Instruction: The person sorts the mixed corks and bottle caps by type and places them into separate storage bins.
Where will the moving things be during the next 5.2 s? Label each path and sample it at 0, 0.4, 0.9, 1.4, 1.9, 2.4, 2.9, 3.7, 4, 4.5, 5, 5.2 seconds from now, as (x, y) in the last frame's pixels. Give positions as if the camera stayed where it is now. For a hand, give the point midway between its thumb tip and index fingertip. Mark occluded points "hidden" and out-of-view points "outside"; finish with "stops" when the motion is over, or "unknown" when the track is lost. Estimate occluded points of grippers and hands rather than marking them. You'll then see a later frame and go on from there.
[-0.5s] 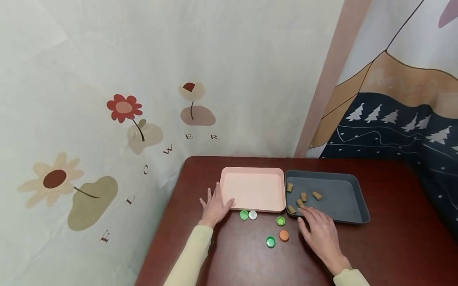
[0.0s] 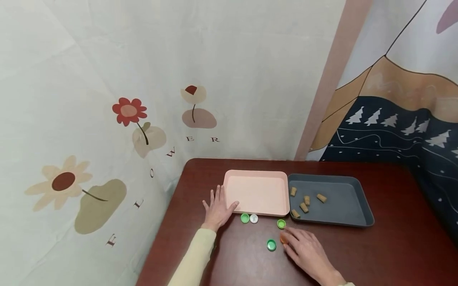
orange bottle cap: (284, 238) (285, 238) (285, 239) (285, 235) (287, 220) (283, 205) (272, 196) (267, 198) stops
right hand: (276, 242) (274, 247) (280, 248) (279, 241) (280, 223) (275, 207) (264, 197) (259, 199) (257, 196) (256, 207) (256, 227) (257, 237)

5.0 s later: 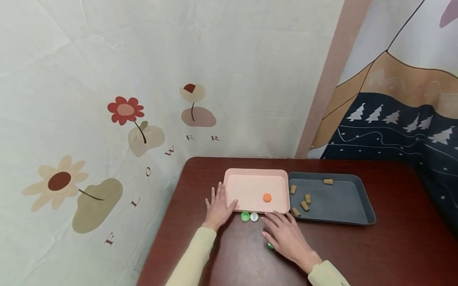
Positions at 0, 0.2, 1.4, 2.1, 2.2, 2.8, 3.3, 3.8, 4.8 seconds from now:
dark green bottle cap: (271, 245) (271, 245) (270, 245) (276, 230) (277, 227) (277, 212) (275, 198) (273, 193) (276, 194)
right hand: (256, 227) (257, 236) (263, 246) (269, 231) (269, 228) (270, 214) (268, 200) (266, 193) (270, 192)

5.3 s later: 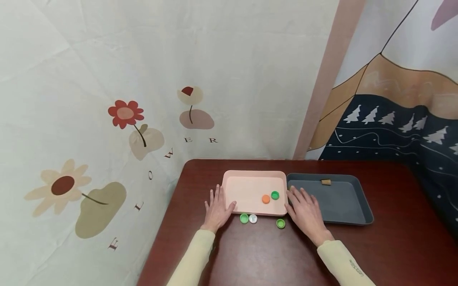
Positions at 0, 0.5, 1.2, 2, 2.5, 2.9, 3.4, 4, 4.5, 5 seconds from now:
left hand: (221, 194) (220, 193) (228, 207) (242, 224) (244, 226) (244, 228) (242, 230) (239, 227) (240, 228) (240, 218)
right hand: (280, 199) (278, 209) stops

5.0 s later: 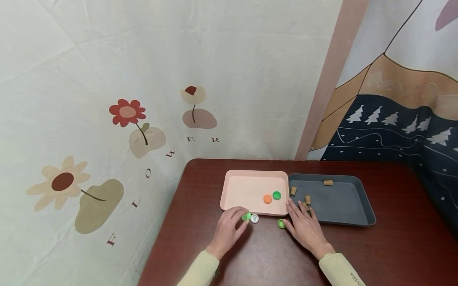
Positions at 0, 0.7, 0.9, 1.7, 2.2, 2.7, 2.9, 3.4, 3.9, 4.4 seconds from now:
light green bottle cap: (247, 216) (244, 193) (245, 189) (248, 189) stops
left hand: (242, 217) (239, 194) (239, 190) (244, 189) (244, 191) (244, 190) (245, 192) (252, 204) (255, 220) (256, 230)

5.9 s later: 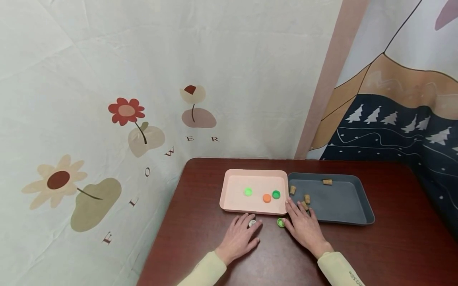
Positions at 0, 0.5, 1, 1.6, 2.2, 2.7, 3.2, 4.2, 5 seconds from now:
white bottle cap: (252, 223) (251, 224) (254, 228) (255, 215) (254, 198) (258, 192) stops
left hand: (254, 231) (252, 229) (249, 229) (251, 216) (250, 199) (255, 192) (254, 191) (245, 188) (225, 196)

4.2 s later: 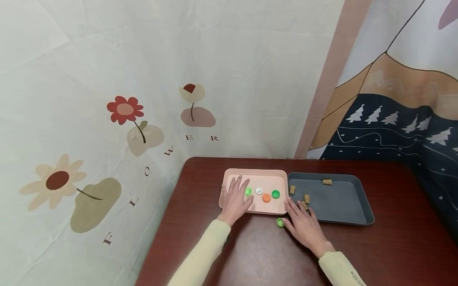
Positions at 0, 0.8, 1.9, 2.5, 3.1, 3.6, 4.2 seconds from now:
lime green bottle cap: (281, 222) (281, 222) (280, 221) (285, 225) (286, 225) (280, 222) (276, 211)
left hand: (244, 188) (224, 196) unknown
right hand: (279, 211) (274, 218) (271, 230) (276, 232) (276, 232) (273, 224) (267, 213)

